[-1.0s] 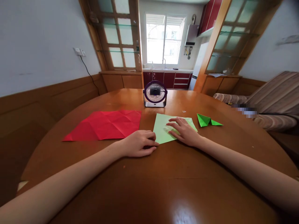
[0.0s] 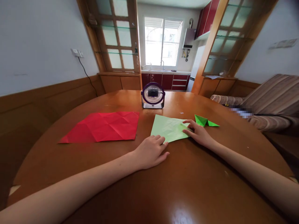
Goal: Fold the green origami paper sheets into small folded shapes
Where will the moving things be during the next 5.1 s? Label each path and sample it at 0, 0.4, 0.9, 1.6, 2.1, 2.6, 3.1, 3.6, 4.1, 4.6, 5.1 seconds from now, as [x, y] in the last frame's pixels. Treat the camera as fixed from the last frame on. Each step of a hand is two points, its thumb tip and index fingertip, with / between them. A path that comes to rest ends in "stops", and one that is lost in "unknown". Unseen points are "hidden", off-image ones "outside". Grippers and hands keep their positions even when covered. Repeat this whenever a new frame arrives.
light green origami paper sheet: [171, 128] [170, 127] [170, 127] [170, 127] [170, 127] [171, 127] [170, 128] [168, 129] [168, 129] [167, 126] [159, 134]
left hand: [169, 154]/[167, 146] [170, 154]/[169, 145] [172, 153]/[170, 145] [176, 154]/[177, 143] [175, 150]/[178, 143] [167, 144]/[170, 146] [156, 147]/[158, 148] [143, 150]/[146, 152] [154, 129]/[154, 119] [155, 122]/[153, 111] [142, 130]/[144, 130]
right hand: [184, 129]/[183, 124] [183, 131]/[183, 133] [183, 131]/[182, 133] [183, 131]/[181, 132] [183, 131]/[181, 133] [184, 131]/[182, 133] [184, 131]/[182, 133] [184, 132]/[181, 133] [184, 131]/[181, 126] [186, 130]/[183, 122] [187, 144]/[180, 143]

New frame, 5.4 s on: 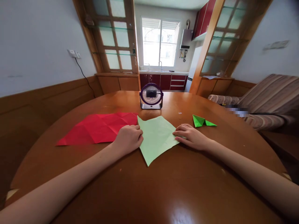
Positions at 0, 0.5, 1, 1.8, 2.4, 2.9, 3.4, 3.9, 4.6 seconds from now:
light green origami paper sheet: [157, 136] [151, 141] [151, 140] [162, 145] [160, 146] [159, 148] stops
left hand: [142, 134]/[139, 139] [144, 133]/[143, 131] [149, 141]/[149, 132] [150, 139]/[152, 131] [150, 137]/[151, 129] [152, 138]/[156, 128] [152, 138]/[156, 131] unknown
right hand: [176, 139]/[172, 137] [164, 136]/[156, 127] [165, 136]/[163, 133] [166, 129]/[167, 125] [171, 131]/[168, 132] [172, 142]/[165, 140] [171, 151]/[164, 144] [174, 154]/[163, 146] [174, 154]/[164, 147]

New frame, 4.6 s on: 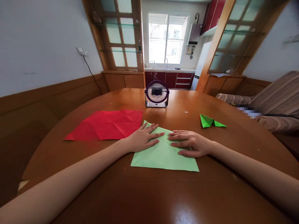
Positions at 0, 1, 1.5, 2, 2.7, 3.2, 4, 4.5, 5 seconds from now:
light green origami paper sheet: [164, 149] [164, 148] [169, 153] stops
right hand: [181, 155]/[170, 147] [181, 153]/[170, 146] [182, 147]/[172, 141] [179, 150]/[170, 143] [179, 150]/[170, 143] [179, 151]/[170, 143] [179, 151]/[170, 144] [180, 151]/[170, 143] [182, 153]/[172, 145]

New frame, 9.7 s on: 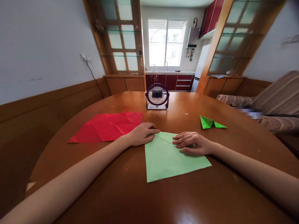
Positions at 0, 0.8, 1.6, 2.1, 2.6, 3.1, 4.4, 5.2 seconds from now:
light green origami paper sheet: [170, 154] [170, 154] [171, 154] [175, 152] [173, 146] [172, 145] [168, 132] [165, 129]
left hand: [155, 136]/[161, 133] [148, 136]/[149, 130] [148, 136]/[149, 131] [155, 136]/[155, 133] [150, 129]/[151, 131] [154, 137]/[162, 136] [159, 152]/[161, 144] [160, 146]/[160, 146]
right hand: [183, 153]/[175, 150] [183, 153]/[176, 150] [183, 148]/[173, 136] [183, 134]/[177, 131] [180, 138]/[175, 136] [177, 140]/[172, 134] [185, 153]/[173, 142] [183, 149]/[174, 141]

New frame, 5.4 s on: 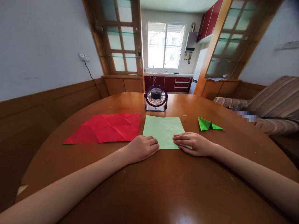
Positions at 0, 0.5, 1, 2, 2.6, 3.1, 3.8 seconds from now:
left hand: [159, 148]/[158, 148] [157, 145]/[155, 147] [159, 148]/[155, 149] [157, 144]/[150, 146] [157, 142]/[151, 146] [156, 142]/[152, 145] [156, 146]/[169, 144]
right hand: [181, 148]/[172, 145] [182, 155]/[171, 144] [186, 145]/[177, 145] [178, 132]/[176, 125] [176, 132]/[171, 131] stops

